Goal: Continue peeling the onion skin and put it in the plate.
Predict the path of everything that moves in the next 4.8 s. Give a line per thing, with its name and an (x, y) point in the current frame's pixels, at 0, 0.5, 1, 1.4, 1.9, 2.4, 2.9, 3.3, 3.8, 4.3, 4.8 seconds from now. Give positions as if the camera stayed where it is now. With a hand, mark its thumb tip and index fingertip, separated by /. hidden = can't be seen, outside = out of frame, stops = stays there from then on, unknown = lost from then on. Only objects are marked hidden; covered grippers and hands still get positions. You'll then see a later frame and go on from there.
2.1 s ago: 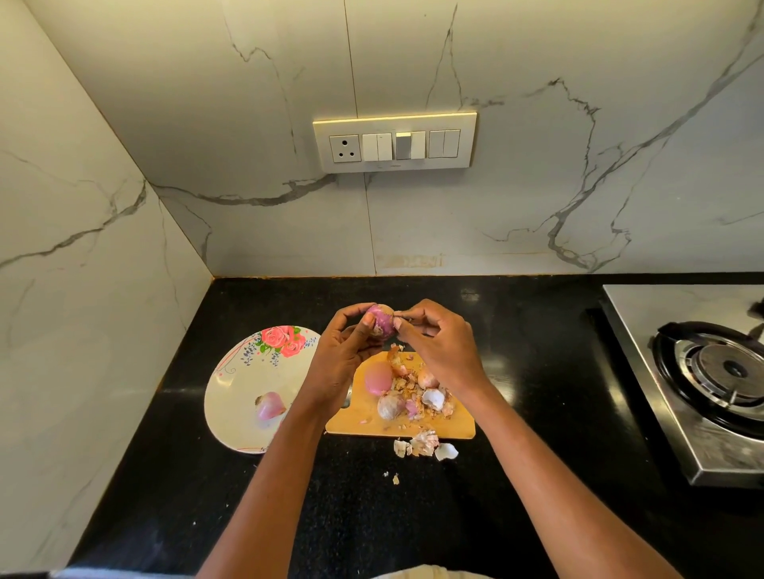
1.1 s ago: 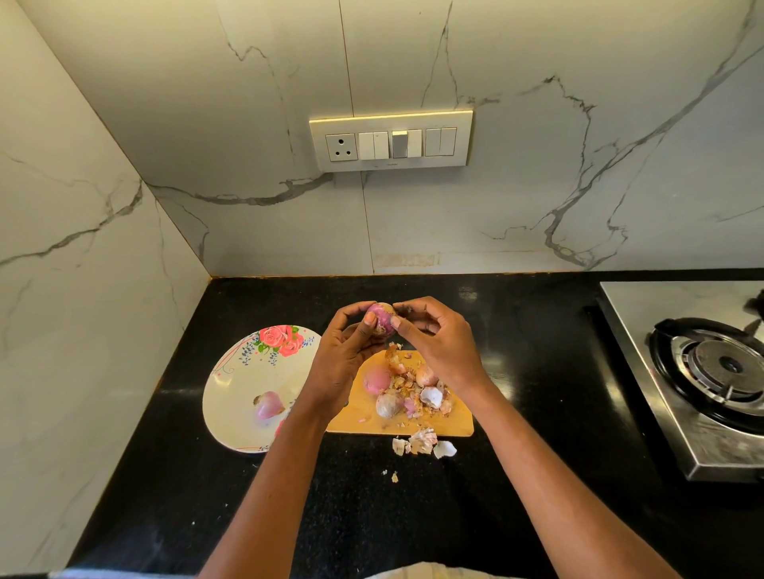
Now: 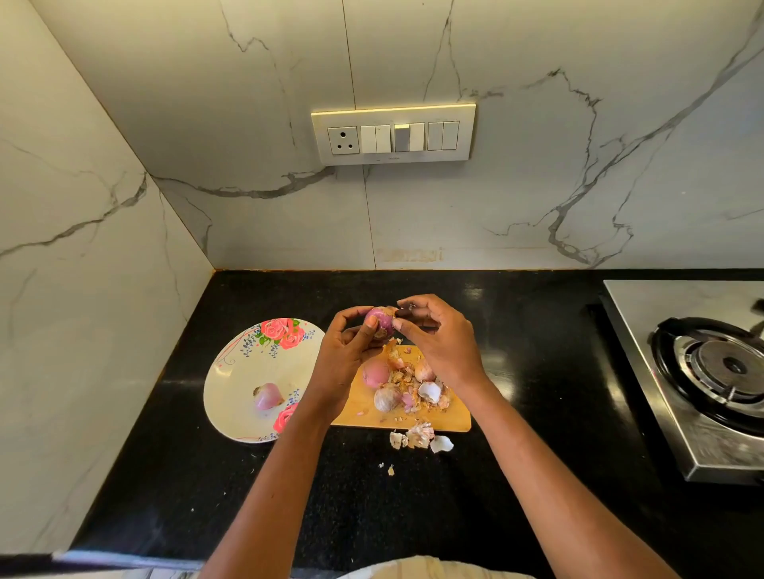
right hand: (396, 321)/(402, 303) (421, 321)/(417, 311) (395, 335)/(395, 320) (405, 327)/(402, 319) (408, 320)/(403, 310) (396, 325)/(395, 317) (400, 321)/(399, 315) (396, 322)/(396, 314) (404, 318)/(407, 315) (400, 318)/(402, 309) (408, 313)/(406, 306)

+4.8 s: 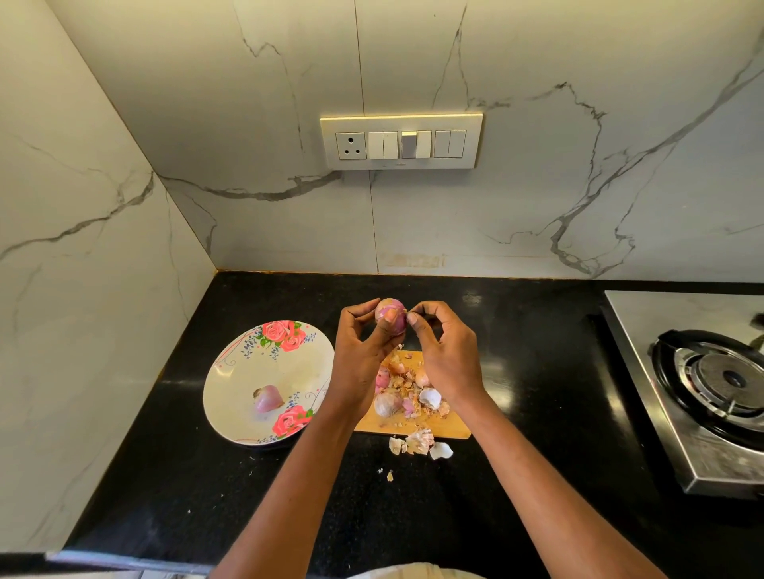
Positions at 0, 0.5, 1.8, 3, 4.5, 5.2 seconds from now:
left hand: (394, 317)/(380, 303) (393, 313)/(385, 299) (389, 324)/(374, 299) (376, 326)/(378, 303) (383, 325)/(380, 313) (391, 326)/(382, 309)

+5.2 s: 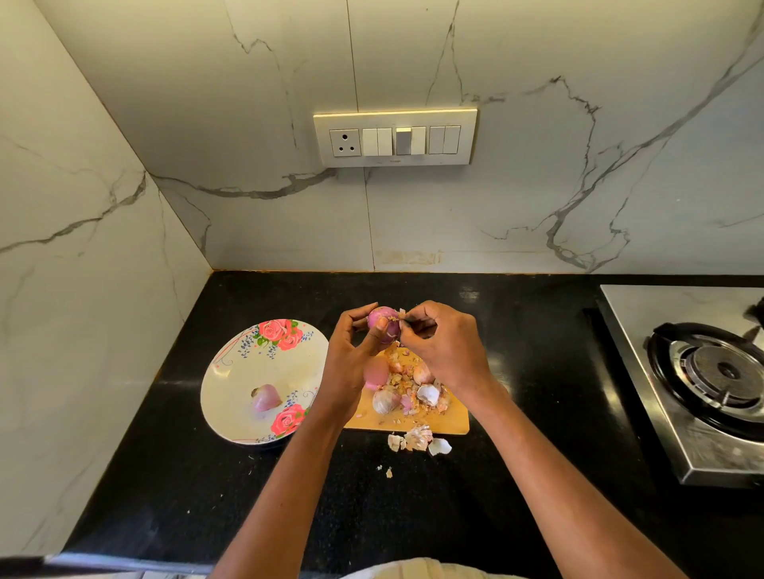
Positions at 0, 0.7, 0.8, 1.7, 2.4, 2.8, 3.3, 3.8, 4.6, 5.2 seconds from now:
right hand: (400, 325)/(404, 316) (395, 316)/(395, 309) (394, 316)/(395, 313) (395, 317)/(392, 304) (408, 319)/(404, 304) (402, 328)/(404, 317) (398, 324)/(397, 310) (401, 325)/(403, 316) (396, 328)/(394, 304) (400, 330)/(406, 317)

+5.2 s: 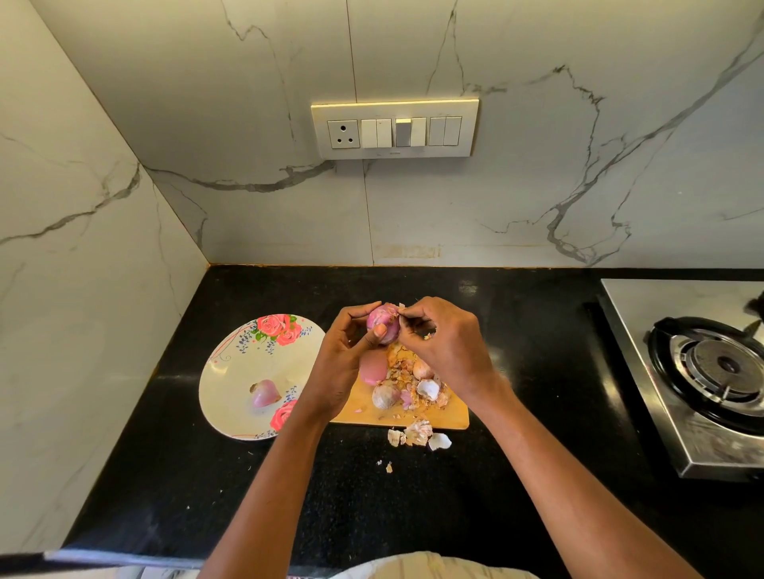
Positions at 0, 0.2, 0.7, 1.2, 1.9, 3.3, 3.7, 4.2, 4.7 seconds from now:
left hand: (383, 328)/(379, 307) (380, 330)/(377, 306) (374, 333)/(380, 313) (366, 335)/(368, 310) (376, 335)/(374, 310) (375, 331)/(373, 309) (370, 332)/(371, 309) (372, 329)/(375, 316) (380, 328)/(383, 320)
right hand: (400, 326)/(406, 312) (400, 320)/(405, 311) (405, 312)/(407, 306) (418, 323)/(410, 314) (408, 317)/(405, 310) (406, 320)/(398, 305) (400, 324)/(392, 309) (389, 337)/(383, 307) (400, 324)/(397, 307)

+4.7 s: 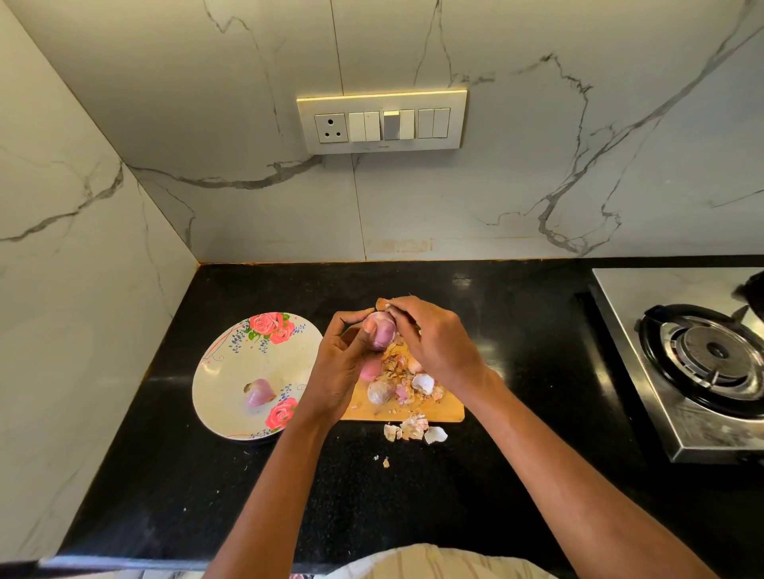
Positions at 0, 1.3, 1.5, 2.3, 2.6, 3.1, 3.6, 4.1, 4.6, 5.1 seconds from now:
small red onion: (378, 330) (375, 323) (373, 320) (370, 319) (371, 320) (375, 321) (371, 321) (371, 321) (370, 317) (366, 317)
left hand: (373, 324)/(375, 315) (364, 321)/(368, 308) (365, 318)/(368, 305) (366, 317)/(366, 300) (366, 320)/(368, 301) (379, 330)/(370, 300) (372, 323)/(364, 306) (378, 321)/(364, 309) (365, 321)/(365, 297) (369, 320)/(365, 296)
right hand: (393, 319)/(389, 302) (395, 308)/(396, 295) (403, 302)/(395, 293) (380, 321)/(387, 300) (411, 297)/(411, 290) (388, 305)/(389, 287) (388, 320)/(386, 301) (392, 323)/(392, 307) (409, 309)/(404, 299) (389, 321)/(388, 302)

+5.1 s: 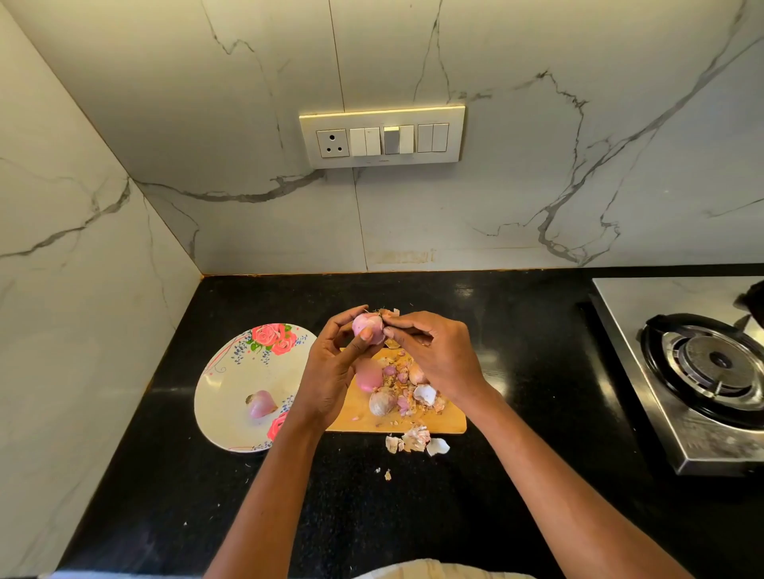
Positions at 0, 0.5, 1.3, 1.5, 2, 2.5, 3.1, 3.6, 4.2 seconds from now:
left hand: (372, 332)/(367, 308) (382, 342)/(374, 314) (377, 338)/(361, 311) (375, 344)/(359, 313) (374, 346)/(360, 318) (373, 354)/(363, 321) (377, 347)/(366, 318) (380, 343)/(368, 317) (377, 336)/(364, 311)
right hand: (392, 333)/(390, 313) (399, 324)/(401, 316) (391, 336)/(389, 312) (391, 343)/(388, 314) (384, 342)/(390, 324) (402, 319)/(398, 307) (390, 335)/(388, 312) (396, 328)/(392, 311) (399, 329)/(398, 313)

